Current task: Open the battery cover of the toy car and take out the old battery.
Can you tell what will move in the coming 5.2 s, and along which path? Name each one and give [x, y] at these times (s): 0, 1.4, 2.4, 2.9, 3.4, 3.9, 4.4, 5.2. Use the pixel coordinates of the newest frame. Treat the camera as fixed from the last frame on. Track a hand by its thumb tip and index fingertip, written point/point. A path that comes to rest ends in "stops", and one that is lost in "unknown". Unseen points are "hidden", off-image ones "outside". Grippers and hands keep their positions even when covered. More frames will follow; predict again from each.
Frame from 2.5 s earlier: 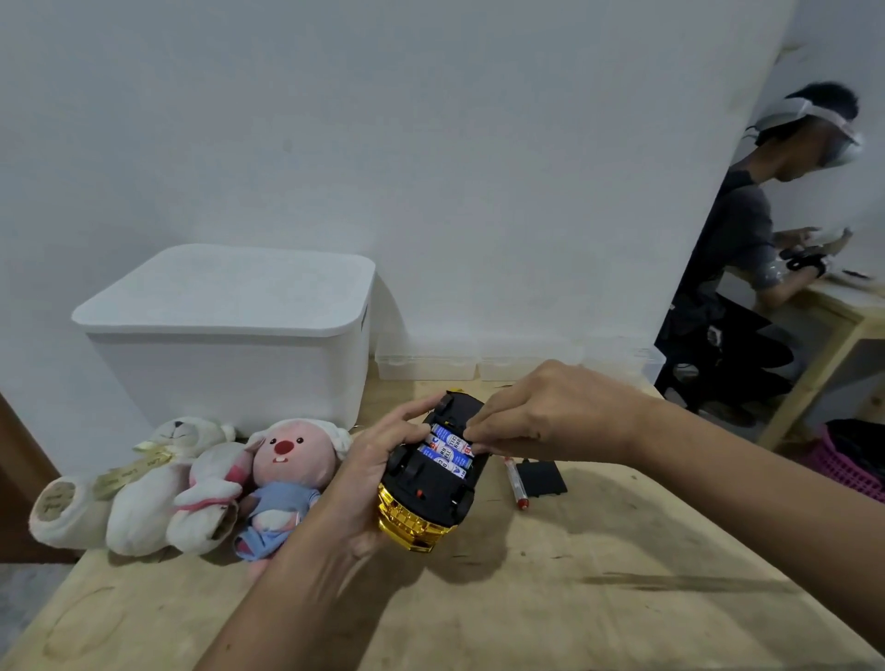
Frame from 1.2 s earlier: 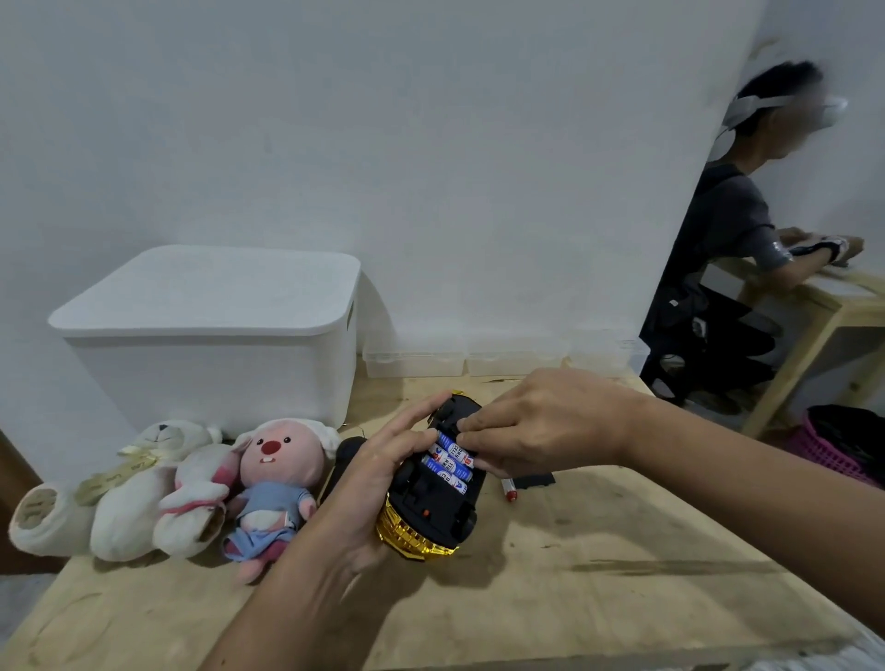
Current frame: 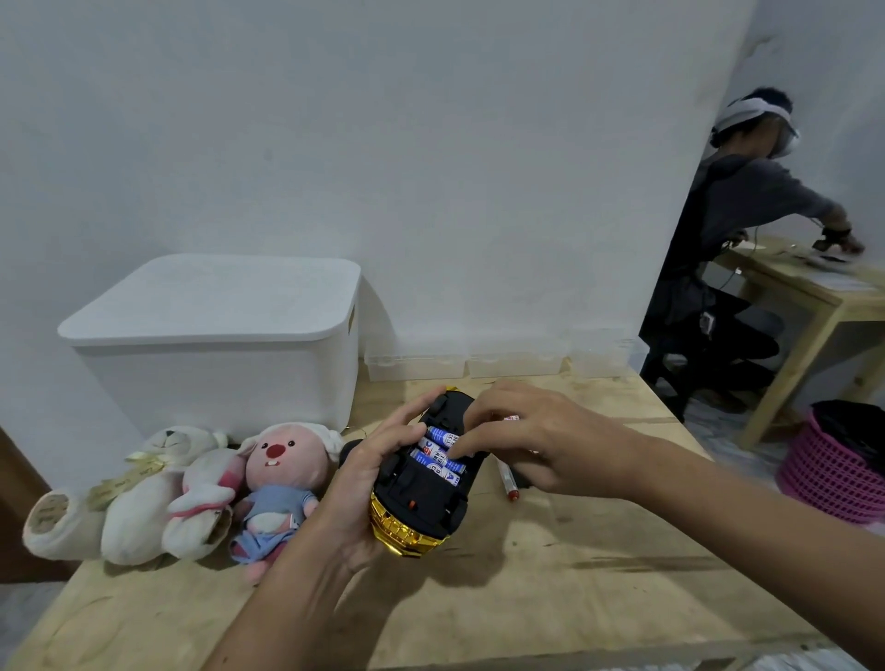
black and gold toy car: [427, 473] [409, 456] [403, 466] [414, 473] [420, 483] [424, 488] [424, 476] [410, 468]
blue and white AA battery: [442, 437] [481, 409] [453, 475] hidden hidden hidden hidden [452, 475]
blue and white AA battery: [441, 455] [410, 444] [399, 456] [406, 459] [413, 457] [417, 457] [417, 441] [477, 400]
blue and white AA battery: [436, 468] [411, 459] [403, 472] [417, 474] [424, 474] [430, 477] [426, 474] [410, 472]
left hand: [433, 430]/[451, 389] [402, 431]/[399, 388] [384, 436]/[402, 419] [393, 431]/[423, 424] [408, 431]/[434, 434] [414, 437]/[439, 441] [410, 430]/[439, 424] [384, 436]/[396, 414]
right hand: [495, 437]/[454, 446] [489, 407]/[492, 388] [459, 465]/[450, 444] [410, 445]/[392, 442] [428, 441]/[411, 450] [439, 441]/[416, 447] [427, 447]/[431, 436] [483, 402]/[471, 396]

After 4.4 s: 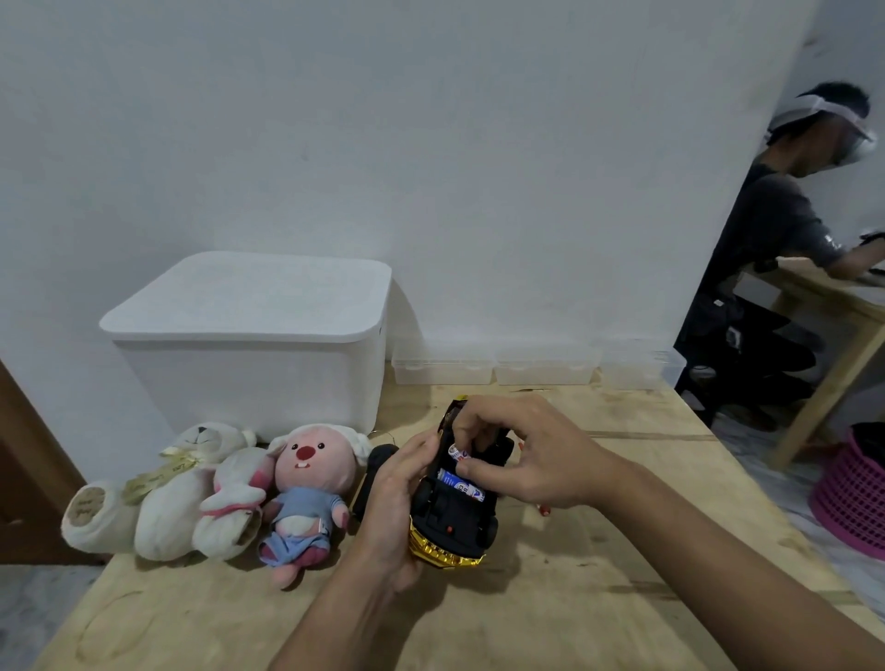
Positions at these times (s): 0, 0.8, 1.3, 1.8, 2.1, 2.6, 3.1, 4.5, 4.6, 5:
black and gold toy car: [458, 487] [442, 478] [429, 478] [435, 475] [438, 475] [443, 486] [433, 480] [445, 489] [444, 488] [440, 478]
blue and white AA battery: [458, 452] [514, 411] [476, 468] stops
blue and white AA battery: [460, 486] [442, 482] [429, 482] [436, 479] [439, 477] [447, 483] [437, 474] [450, 482] [449, 480] [449, 465]
left hand: [444, 439]/[474, 434] [418, 443]/[428, 421] [397, 447]/[407, 415] [402, 444]/[412, 412] [413, 438]/[423, 408] [430, 442]/[438, 416] [423, 435]/[436, 411] [436, 444]/[452, 417] [435, 444]/[451, 417] [427, 430]/[440, 406]
right hand: [463, 457]/[468, 447] [517, 412]/[505, 405] [482, 466]/[473, 462] [492, 448]/[482, 445] [465, 450]/[463, 441] [468, 476]/[463, 467] [467, 468]/[452, 452] [490, 474]/[473, 462] [491, 472]/[475, 459] [491, 456]/[455, 456]

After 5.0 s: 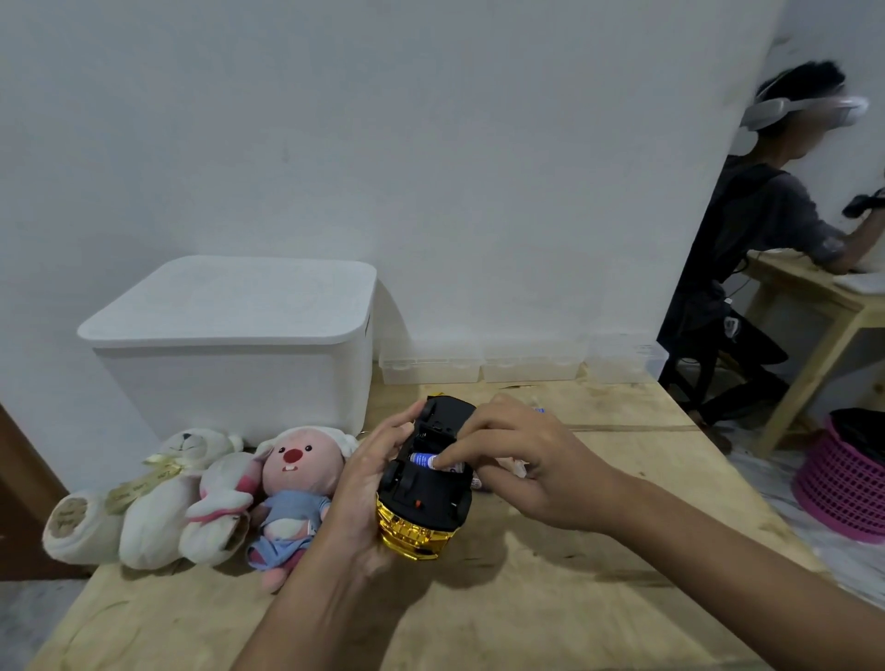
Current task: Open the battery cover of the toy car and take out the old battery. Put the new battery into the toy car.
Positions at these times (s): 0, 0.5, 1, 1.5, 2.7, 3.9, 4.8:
black and gold toy car: [427, 476] [432, 479] [406, 479] [414, 481] [424, 475] [424, 469] [467, 445]
blue and white AA battery: [476, 484] [476, 484] [476, 484] [476, 484] [482, 480] hidden [646, 360]
blue and white AA battery: [470, 466] [470, 466] [470, 466] [470, 466] [475, 472] hidden [643, 355]
blue and white AA battery: [436, 462] [441, 453] [488, 446] [469, 462] hidden hidden [647, 357]
left hand: [414, 428]/[426, 405] [417, 434]/[427, 406] [378, 445]/[383, 414] [387, 451]/[393, 418] [402, 448]/[401, 414] [402, 448]/[402, 413] [449, 423]/[450, 395]
right hand: [477, 452]/[441, 453] [453, 458]/[442, 435] [494, 451]/[495, 444] [478, 471]/[473, 465] [468, 484]/[468, 470] [483, 482]/[475, 485] [612, 351]/[623, 364]

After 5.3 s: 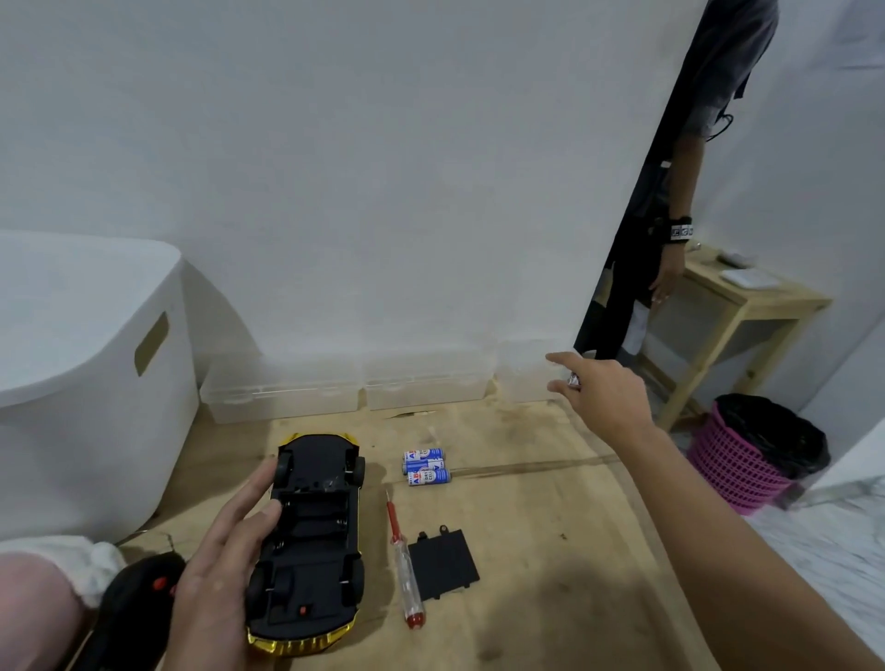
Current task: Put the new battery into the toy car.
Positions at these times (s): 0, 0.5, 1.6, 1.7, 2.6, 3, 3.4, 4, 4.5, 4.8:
blue and white AA battery: [574, 380] [571, 373] hidden hidden [553, 367] [562, 372] [571, 371] [556, 407] [546, 403] [556, 379]
right hand: [553, 379]/[553, 351] [543, 377]/[543, 352] [555, 380]/[564, 385] [553, 370]/[559, 375] [542, 363]/[537, 345] [574, 375]/[554, 367] [573, 402]/[563, 389] [565, 417]/[545, 376] [560, 406]/[545, 377] [552, 375]/[545, 357]

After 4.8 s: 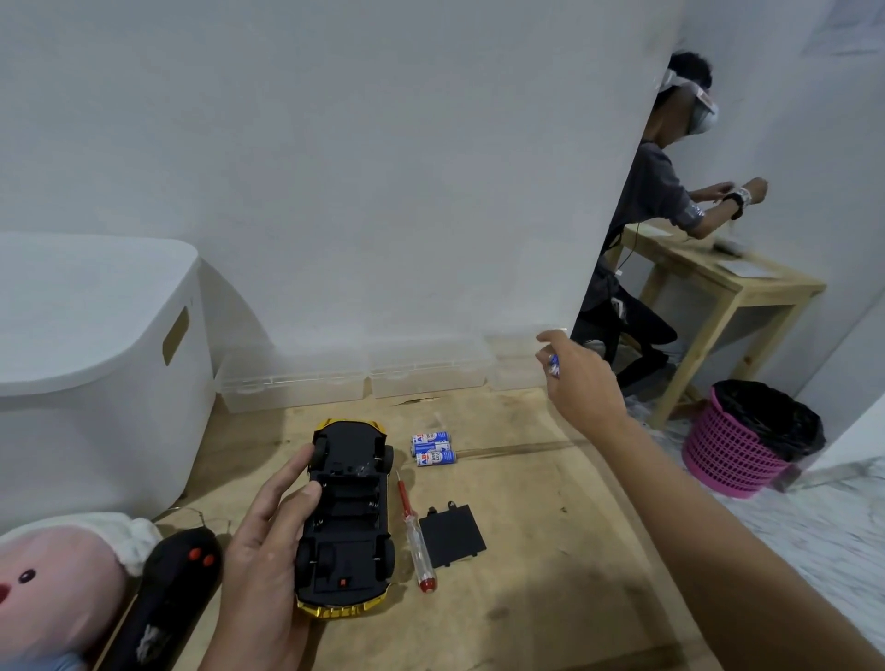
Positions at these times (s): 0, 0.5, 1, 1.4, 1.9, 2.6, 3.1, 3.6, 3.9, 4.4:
black and gold toy car: [344, 519] [351, 521] [351, 521] [345, 516] [342, 514] [339, 513] [339, 513] [337, 514] [336, 513] [330, 505]
blue and white AA battery: hidden [522, 340] [511, 387] stops
blue and white AA battery: hidden [527, 335] [516, 382] stops
blue and white AA battery: [555, 364] [524, 330] [509, 377] stops
blue and white AA battery: [434, 458] [434, 458] [434, 458] [434, 458] [428, 449] [432, 439] [415, 451] [358, 476] [329, 468] [326, 476]
blue and white AA battery: [433, 447] [433, 447] [433, 447] [433, 447] [425, 441] [444, 437] [408, 412] [365, 431] [374, 440] [382, 459]
blue and white AA battery: [430, 437] [430, 437] [430, 437] [430, 437] [439, 437] [451, 437] [428, 417] [394, 434] [397, 438] [399, 450]
left hand: [320, 489]/[321, 442] [327, 497]/[334, 452] [329, 498]/[335, 453] [319, 487]/[320, 445] [312, 487]/[306, 446] [307, 485]/[302, 446] [305, 485]/[303, 445] [304, 485]/[300, 447] [304, 485]/[300, 446] [294, 483]/[285, 445]
right hand: [551, 361]/[544, 344] [504, 356]/[506, 338] [512, 359]/[505, 355] [506, 353]/[497, 354] [412, 459]/[398, 433] [420, 450]/[414, 442] [396, 413]/[381, 425] [343, 435]/[338, 447] [344, 449]/[347, 444] [346, 474]/[345, 464]

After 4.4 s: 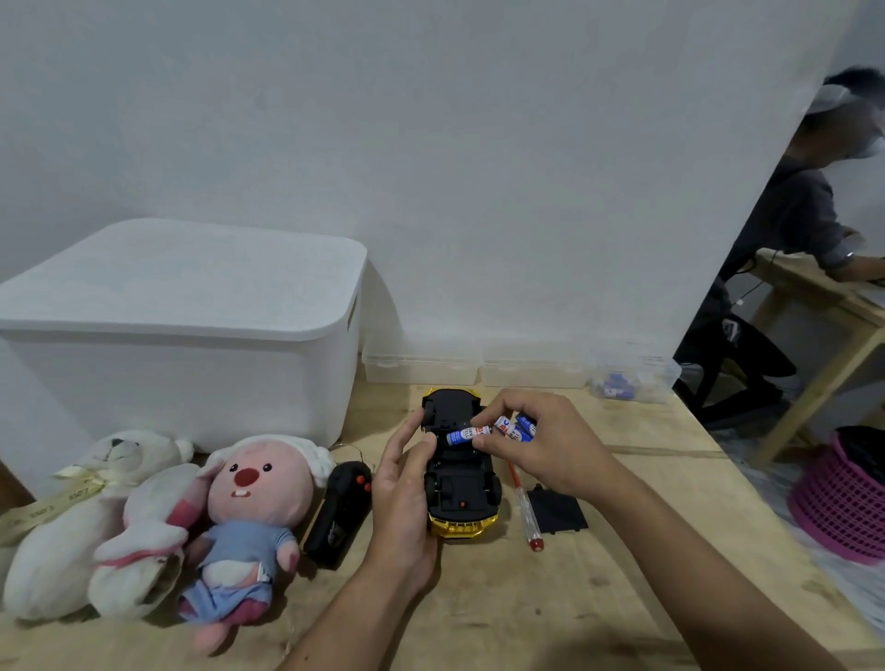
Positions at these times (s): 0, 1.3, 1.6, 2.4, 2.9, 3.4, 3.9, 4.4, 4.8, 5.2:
blue and white AA battery: [467, 434] [465, 444] [464, 445] [465, 442] [463, 444] [462, 447] stops
blue and white AA battery: [512, 429] [516, 429] [515, 430] [488, 411] [458, 443] [454, 448] [463, 463] [456, 458] [459, 458] [461, 465]
blue and white AA battery: [526, 423] [530, 427] [529, 427] [526, 424] [507, 440] [507, 442] [507, 446] hidden hidden hidden
left hand: [435, 438]/[427, 409] [441, 439]/[434, 408] [441, 440]/[436, 406] [439, 434]/[436, 405] [439, 434]/[440, 405] [438, 436]/[443, 405] [444, 441]/[447, 409] stops
right hand: [478, 438]/[478, 430] [486, 442]/[496, 434] [484, 442]/[496, 431] [491, 422]/[475, 398] [463, 455]/[455, 428] [460, 450]/[445, 432] [468, 469]/[474, 459] [463, 473]/[484, 458] [466, 454]/[438, 436] [466, 461]/[450, 460]

